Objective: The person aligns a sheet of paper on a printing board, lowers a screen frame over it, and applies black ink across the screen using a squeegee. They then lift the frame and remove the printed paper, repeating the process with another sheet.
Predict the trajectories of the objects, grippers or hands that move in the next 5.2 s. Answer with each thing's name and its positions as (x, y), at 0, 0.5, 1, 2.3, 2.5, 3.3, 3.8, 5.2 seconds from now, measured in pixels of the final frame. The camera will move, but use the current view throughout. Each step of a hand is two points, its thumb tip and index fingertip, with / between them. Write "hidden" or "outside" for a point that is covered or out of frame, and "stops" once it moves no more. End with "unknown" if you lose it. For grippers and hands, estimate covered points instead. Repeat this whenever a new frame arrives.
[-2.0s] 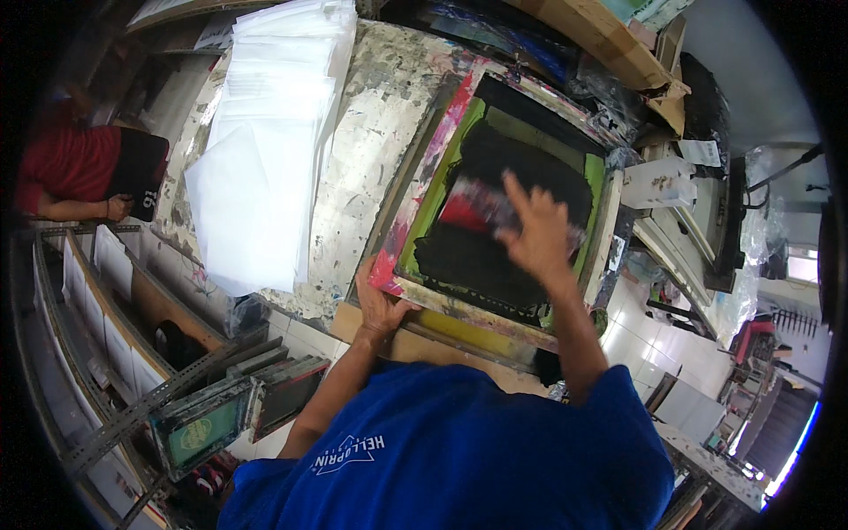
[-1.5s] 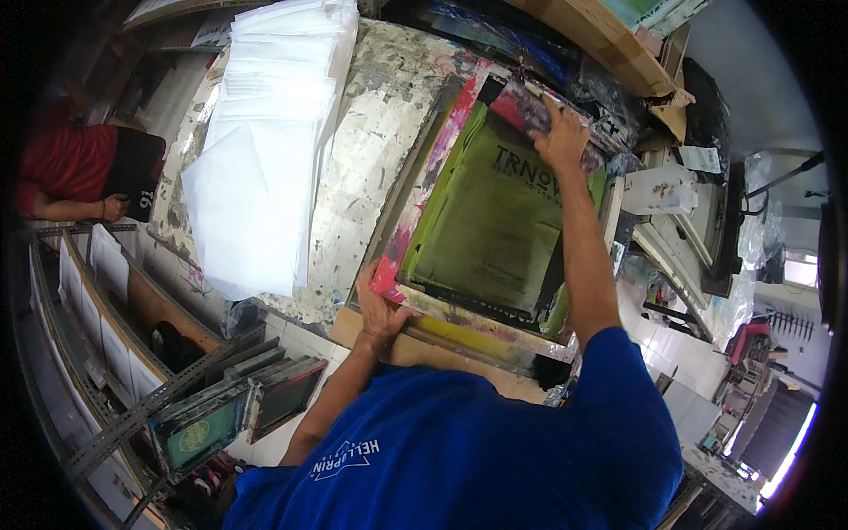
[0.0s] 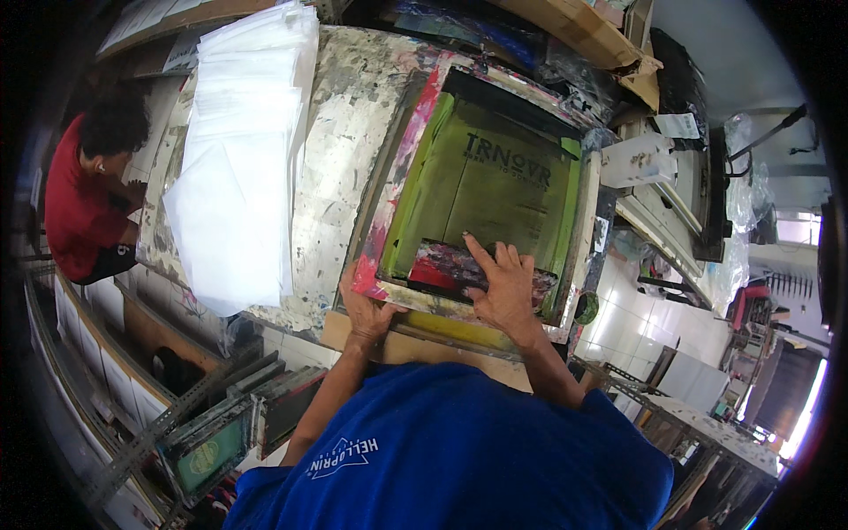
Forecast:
wooden screen frame with green mesh: (484, 199) (480, 198) (480, 199) (515, 209) (509, 210) (511, 200) (507, 199) (522, 226)
red ink-stained squeegee: (480, 274) (521, 104) (516, 94) (530, 86) stops
left hand: (411, 309)/(366, 262) (412, 311)/(367, 266) (391, 299)/(351, 265) (413, 293)/(331, 221) (414, 297)/(333, 227) (410, 310)/(321, 237) (409, 315)/(325, 243) (406, 257)/(344, 205)
right hand: (474, 287)/(472, 228) (515, 111)/(517, 70) (545, 121)/(569, 82) (443, 294)/(446, 264) unknown

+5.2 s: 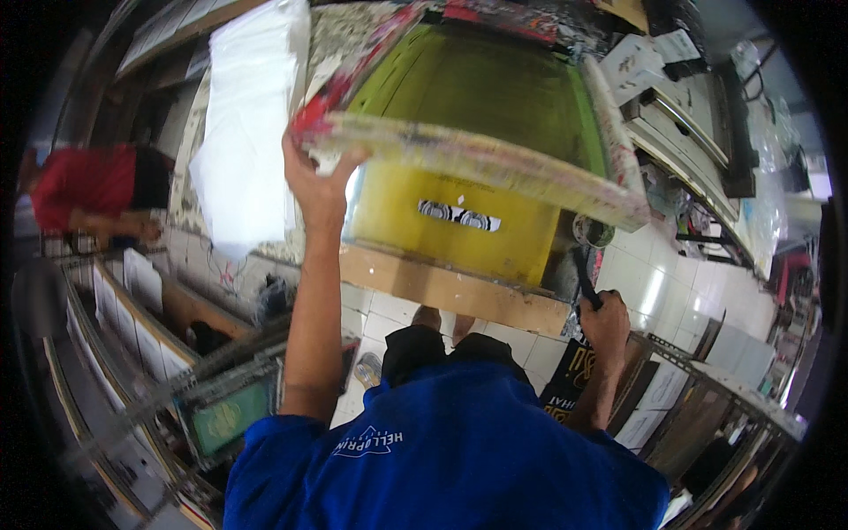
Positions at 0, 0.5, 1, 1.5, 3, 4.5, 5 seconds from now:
wooden screen frame with green mesh: (477, 113) (485, 145) (501, 48) (497, 44) (447, 12) (464, 124) (459, 123)
red ink-stained squeegee: (504, 19) (504, 19) hidden hidden hidden (489, 30) (481, 46)
black rag: (587, 282) (562, 282) stops
paper sheet with large red strokes and logos: hidden hidden (292, 291) (334, 214) (446, 127) hidden hidden
left hand: (363, 152)/(308, 118) (393, 120)/(319, 106) (315, 248)/(282, 242) (372, 225)/(347, 216) (398, 144)/(374, 123) (391, 234)/(355, 196) (389, 232)/(355, 195)
right hand: (589, 302)/(600, 293) (591, 270)/(605, 243) (607, 132)/(670, 120) (609, 125)/(670, 109) (608, 98)/(637, 30) (494, 41)/(489, 10) (493, 61)/(482, 43)

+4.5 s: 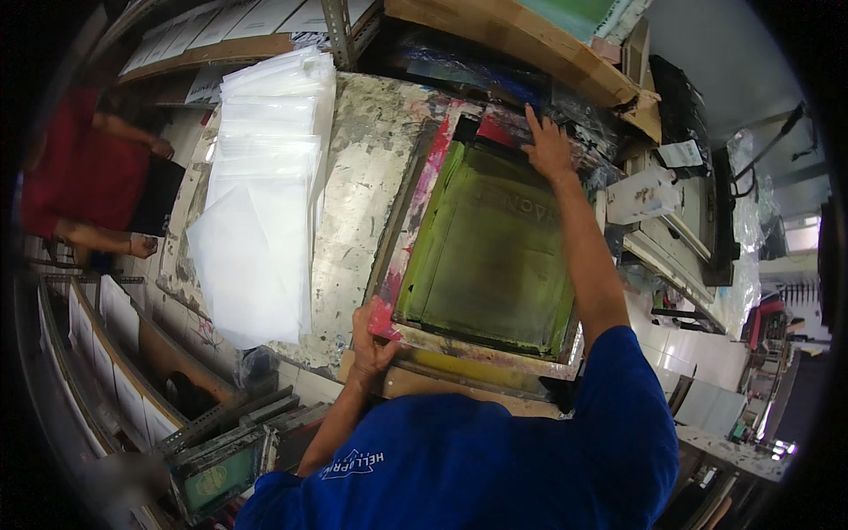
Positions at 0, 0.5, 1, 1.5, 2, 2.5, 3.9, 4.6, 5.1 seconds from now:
wooden screen frame with green mesh: (490, 241) (487, 241) (488, 241) (494, 240) (494, 243) (490, 244) (558, 248) (585, 211) (582, 148)
red ink-stained squeegee: (527, 140) (520, 162) (518, 162) (486, 315) (484, 329) (509, 228) (600, 255) hidden hidden
paper sheet with large red strokes and logos: hidden hidden hidden hidden hidden hidden (496, 339) (403, 311) (361, 429)
left hand: (409, 343)/(375, 300) (409, 343)/(377, 301) (407, 339)/(377, 303) (414, 339)/(380, 296) (416, 334)/(384, 291) (404, 338)/(384, 299) (430, 239)/(382, 216) (367, 335)/(362, 321) (355, 470)/(349, 462)
right hand: (526, 148)/(528, 114) (525, 174)/(519, 155) (523, 171)/(517, 152) (499, 318)/(490, 299) (486, 327)/(479, 281) (507, 241)/(507, 197) (575, 247)/(583, 180) (618, 143)/(616, 85) (622, 97)/(618, 55)

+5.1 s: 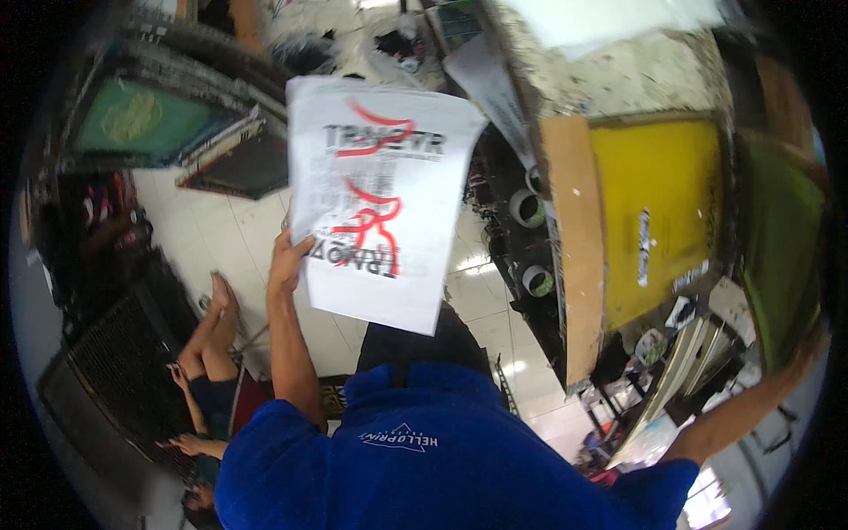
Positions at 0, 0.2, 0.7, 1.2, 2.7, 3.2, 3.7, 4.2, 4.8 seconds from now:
wooden screen frame with green mesh: (779, 252) (780, 250) (784, 256) (786, 262) (813, 276) (764, 242) (691, 210) stops
red ink-stained squeegee: hidden hidden hidden hidden hidden (756, 288) (647, 242) (711, 211) (729, 199)
paper sheet with large red strokes and logos: (375, 201) (455, 187) (557, 185) (534, 159) hidden hidden hidden hidden hidden
paper sheet with bold black text and red V mark: (488, 86) (488, 86) (488, 86) (489, 64) (679, 222) (714, 269) stops
left hand: (313, 240)/(314, 224) (394, 217)/(397, 202) (542, 153)/(537, 135) (496, 86)/(489, 78) (633, 269)/(661, 242) (714, 197)/(708, 112) (596, 173)/(622, 131) (603, 177)/(617, 132) (604, 179)/(617, 129)

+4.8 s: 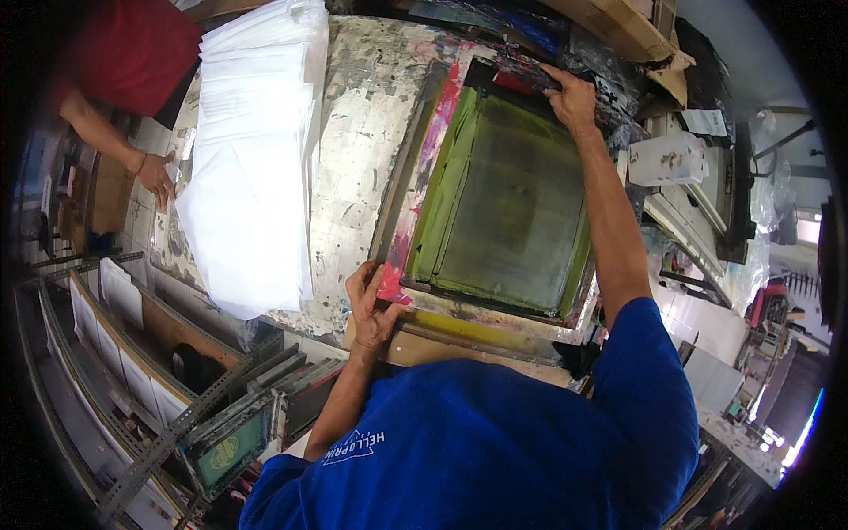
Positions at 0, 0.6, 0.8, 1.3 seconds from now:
wooden screen frame with green mesh: (506, 192) (520, 206) (542, 215) (658, 204)
red ink-stained squeegee: (546, 90) (559, 219) (558, 282) (692, 173)
paper sheet with bold black text and red V mark: (495, 333) (495, 333) (495, 333) (514, 220)
left hand: (413, 305)/(384, 265) (411, 297)/(379, 263) (409, 275)/(365, 241) (459, 222)/(433, 210)
right hand: (546, 91)/(539, 62) (564, 226)/(578, 176) (548, 278)/(544, 228) (681, 166)/(691, 88)

